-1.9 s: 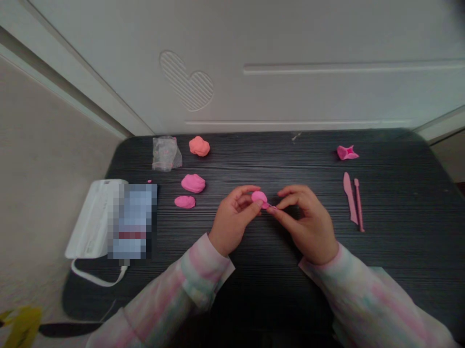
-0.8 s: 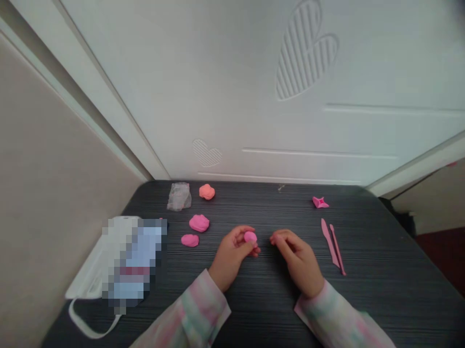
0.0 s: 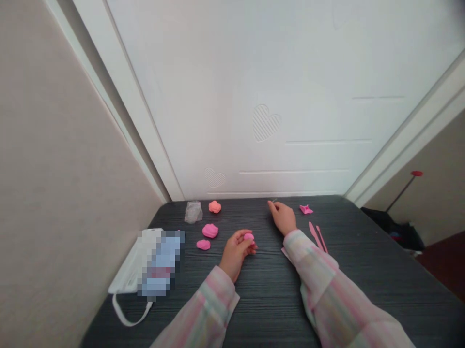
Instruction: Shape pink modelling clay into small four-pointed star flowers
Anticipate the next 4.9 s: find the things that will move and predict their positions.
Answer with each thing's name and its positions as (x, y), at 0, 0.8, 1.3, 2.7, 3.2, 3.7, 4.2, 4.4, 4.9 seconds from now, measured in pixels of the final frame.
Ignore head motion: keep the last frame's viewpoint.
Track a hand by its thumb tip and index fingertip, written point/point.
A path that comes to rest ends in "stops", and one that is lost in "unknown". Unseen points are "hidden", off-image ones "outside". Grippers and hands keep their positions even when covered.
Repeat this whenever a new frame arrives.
small piece of pink modelling clay: (248, 237) (251, 235) (255, 236) (250, 240) (259, 240) (253, 240) (259, 242) stops
left hand: (255, 238)/(252, 233) (251, 231)/(255, 240) (254, 234)/(263, 244) (252, 236)/(256, 237) (258, 239)/(263, 238) (260, 241)/(262, 247) (257, 239)/(263, 244) (260, 240)/(266, 247) (261, 241)/(263, 245)
right hand: (270, 203)/(268, 210) (263, 236)/(259, 230) (259, 241)/(255, 237) (253, 243)/(249, 238) (259, 243)/(254, 237) (259, 249)/(253, 237) (258, 248)/(257, 239) (261, 245)/(259, 241) (259, 245)/(254, 235)

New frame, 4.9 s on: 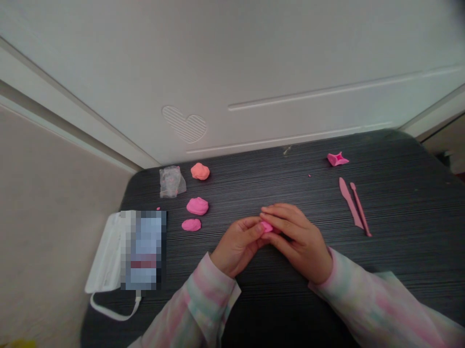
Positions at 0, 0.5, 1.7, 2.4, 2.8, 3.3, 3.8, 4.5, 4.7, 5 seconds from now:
small piece of pink modelling clay: (266, 227) (264, 230) (263, 222) (258, 221) (259, 221) (264, 222) (258, 224) (264, 220) (263, 221) (260, 222)
left hand: (268, 226)/(271, 231) (269, 229)/(267, 233) (267, 228)/(272, 218) (259, 221)/(262, 220) (260, 222)/(254, 201) (263, 224)/(263, 223) (257, 220)/(256, 219) (263, 225)/(258, 209) (263, 224)/(264, 218) (261, 223)/(258, 222)
right hand: (265, 233)/(257, 219) (263, 236)/(256, 223) (273, 224)/(261, 218) (270, 230)/(262, 215) (265, 228)/(262, 222) (269, 224)/(267, 224) (266, 235)/(262, 232) (268, 228)/(262, 223) (268, 227)/(263, 220) (263, 230)/(262, 221)

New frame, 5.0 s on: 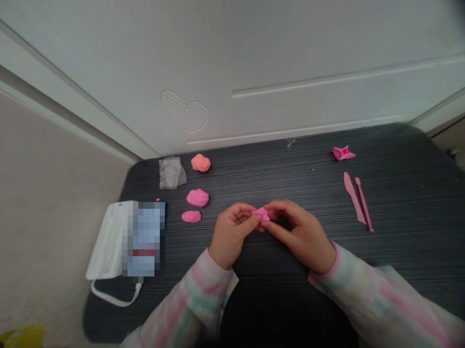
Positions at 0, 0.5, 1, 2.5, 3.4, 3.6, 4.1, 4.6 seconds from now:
left hand: (263, 215)/(259, 214) (261, 213)/(264, 211) (263, 214)/(261, 210) (259, 218)/(256, 203) (266, 216)/(273, 209) (269, 219)/(272, 214) stops
right hand: (264, 223)/(263, 213) (266, 225)/(261, 218) (264, 220)/(264, 218) (260, 214)/(258, 217) (269, 215)/(267, 208) (268, 217)/(267, 212) (265, 218)/(265, 214) (270, 218)/(266, 216)

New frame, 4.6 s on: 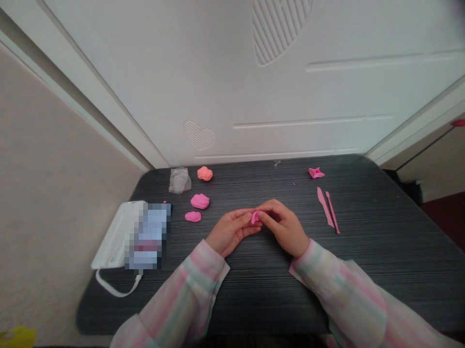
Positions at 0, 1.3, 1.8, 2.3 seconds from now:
small piece of pink modelling clay: (255, 217) (258, 232) hidden hidden
left hand: (254, 215)/(260, 213) (251, 195)/(273, 192) (250, 195)/(263, 180) (246, 196)/(260, 174)
right hand: (258, 215)/(255, 214) (270, 218)/(260, 179) unknown

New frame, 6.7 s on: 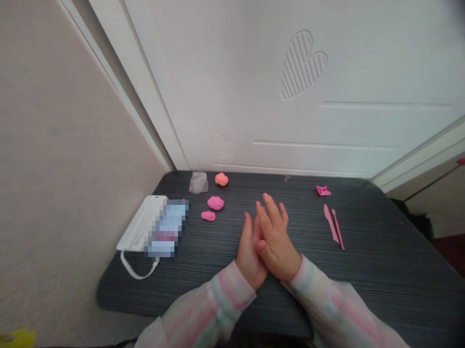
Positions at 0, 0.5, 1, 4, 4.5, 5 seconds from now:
left hand: (255, 215)/(276, 204) (248, 217)/(265, 201) (239, 212)/(262, 200) unknown
right hand: (255, 248)/(253, 205) (260, 252)/(265, 208) (270, 227)/(267, 198) unknown

